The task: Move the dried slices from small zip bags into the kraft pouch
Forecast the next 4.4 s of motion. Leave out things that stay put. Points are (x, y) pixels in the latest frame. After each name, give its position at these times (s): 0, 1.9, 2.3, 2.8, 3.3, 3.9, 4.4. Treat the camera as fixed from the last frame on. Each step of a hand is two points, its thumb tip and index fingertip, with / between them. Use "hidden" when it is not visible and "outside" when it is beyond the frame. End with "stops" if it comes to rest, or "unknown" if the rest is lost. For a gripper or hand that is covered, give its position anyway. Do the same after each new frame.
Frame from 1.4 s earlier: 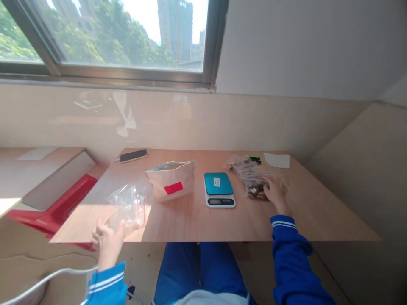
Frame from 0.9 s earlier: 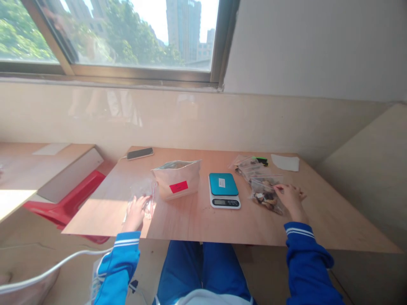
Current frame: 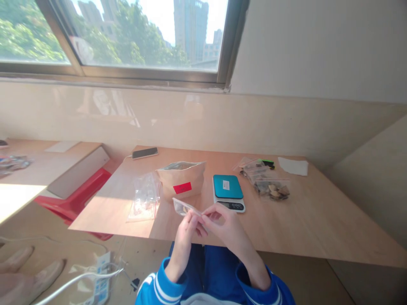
clear zip bag with white sticker: (189, 212) (193, 214) (196, 223) (197, 223) (195, 224) (189, 220) (189, 220)
right hand: (202, 216)/(201, 219) (205, 217)/(194, 207) (198, 231)/(190, 211) (195, 226)/(192, 219) (194, 228)/(190, 220) (189, 225)/(185, 220) (189, 216)/(186, 217)

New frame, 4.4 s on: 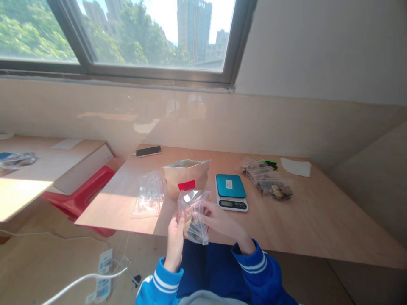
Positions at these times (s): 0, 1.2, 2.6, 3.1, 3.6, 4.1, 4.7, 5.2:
clear zip bag with white sticker: (194, 217) (184, 211) (187, 211) (191, 205) (200, 206) (201, 209) (203, 207) (191, 207)
handful of dried slices: (198, 215) (189, 158) hidden hidden hidden hidden hidden hidden
handful of dried slices: hidden (183, 224) (189, 223) (189, 218) (197, 209) (201, 210) (204, 210) (222, 184)
left hand: (185, 212)/(188, 208) (171, 213)/(178, 206) (171, 211)/(180, 202) (185, 224)/(181, 203) (189, 216)/(185, 206) (193, 218)/(194, 215) (193, 218)/(190, 209) (179, 216)/(176, 210)
right hand: (194, 213)/(191, 214) (190, 156)/(186, 156) (185, 164)/(183, 169) (205, 193)/(204, 195) (199, 218)/(192, 205) (197, 210)/(193, 202) (196, 214)/(194, 208) (215, 181)/(218, 177)

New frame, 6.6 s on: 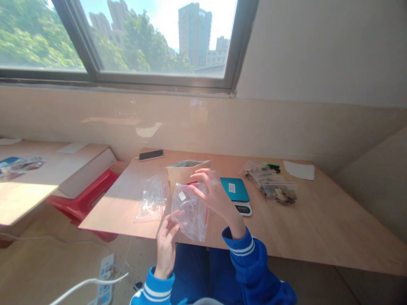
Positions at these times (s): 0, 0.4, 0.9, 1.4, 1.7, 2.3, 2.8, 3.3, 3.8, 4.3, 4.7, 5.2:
clear zip bag with white sticker: (189, 211) (199, 211) (147, 194) (153, 193) (155, 192) (150, 198) stops
clear zip bag with white sticker: (282, 193) (282, 193) (279, 192) (279, 192) (279, 192) (205, 215) (201, 218) (220, 216) (214, 217) (205, 213) (209, 219) (210, 217)
left hand: (179, 222)/(177, 211) (178, 225)/(177, 211) (137, 213)/(133, 205) (158, 201)/(156, 190) (159, 199)/(160, 192) (197, 219)/(202, 227) (204, 220)/(206, 230) (203, 226)/(203, 247) (196, 223)/(199, 208) (194, 217)/(198, 208) (196, 220)/(200, 215) (199, 226)/(205, 217)
right hand: (191, 187)/(192, 181) (209, 183)/(208, 183) (281, 185)/(277, 183) unknown

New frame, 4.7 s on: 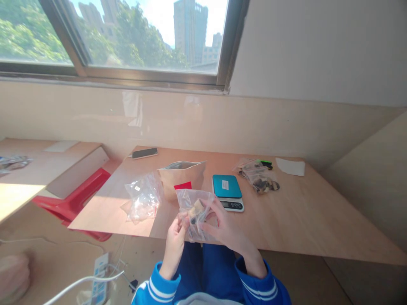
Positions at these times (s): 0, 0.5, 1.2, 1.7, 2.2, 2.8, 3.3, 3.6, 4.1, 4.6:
clear zip bag with white sticker: (199, 216) (201, 214) (201, 215) (190, 208) (179, 207) (174, 207) (176, 206) (181, 206) (176, 201) (165, 201)
handful of dried slices: hidden (201, 209) (200, 213) (208, 198) (182, 159) hidden hidden hidden hidden hidden
handful of dried slices: hidden hidden hidden (198, 224) (184, 219) (178, 219) (181, 222) (181, 216) (183, 205) (184, 161)
left hand: (188, 217)/(192, 212) (190, 223)/(198, 214) (197, 230)/(202, 217) (186, 224)/(187, 207) (172, 222)/(173, 207) (167, 223)/(168, 207) (173, 225)/(171, 206) (173, 222)/(167, 208) (168, 219)/(162, 208) (158, 218)/(153, 208)
right hand: (200, 224)/(198, 200) (206, 215)/(200, 200) (205, 224)/(200, 204) (208, 205)/(211, 190) (188, 163)/(184, 153) (184, 169)/(176, 167) (180, 210)/(177, 210) unknown

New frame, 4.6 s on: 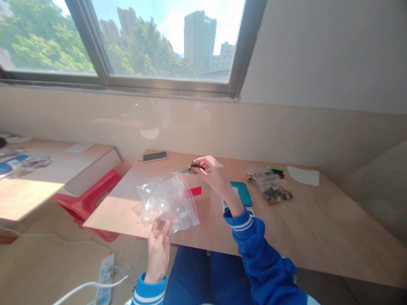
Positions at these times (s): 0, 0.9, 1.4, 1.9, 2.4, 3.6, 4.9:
clear zip bag with white sticker: (176, 204) (187, 208) (176, 212) (153, 199) (155, 196) (156, 199) (156, 199)
clear zip bag of dried slices: (276, 191) (276, 191) (276, 191) (275, 190) (277, 190) (196, 226) (206, 229)
left hand: (170, 221)/(164, 211) (177, 225)/(171, 212) (156, 222)/(153, 217) (141, 205)/(140, 200) (165, 199)/(164, 195) (183, 215)/(188, 223) (209, 232)/(205, 250)
right hand: (197, 166)/(195, 163) (191, 197)/(197, 178) (227, 182)/(223, 181) (266, 195)/(275, 190) (284, 201)/(282, 197) (218, 228)/(200, 226) (219, 223)/(218, 230)

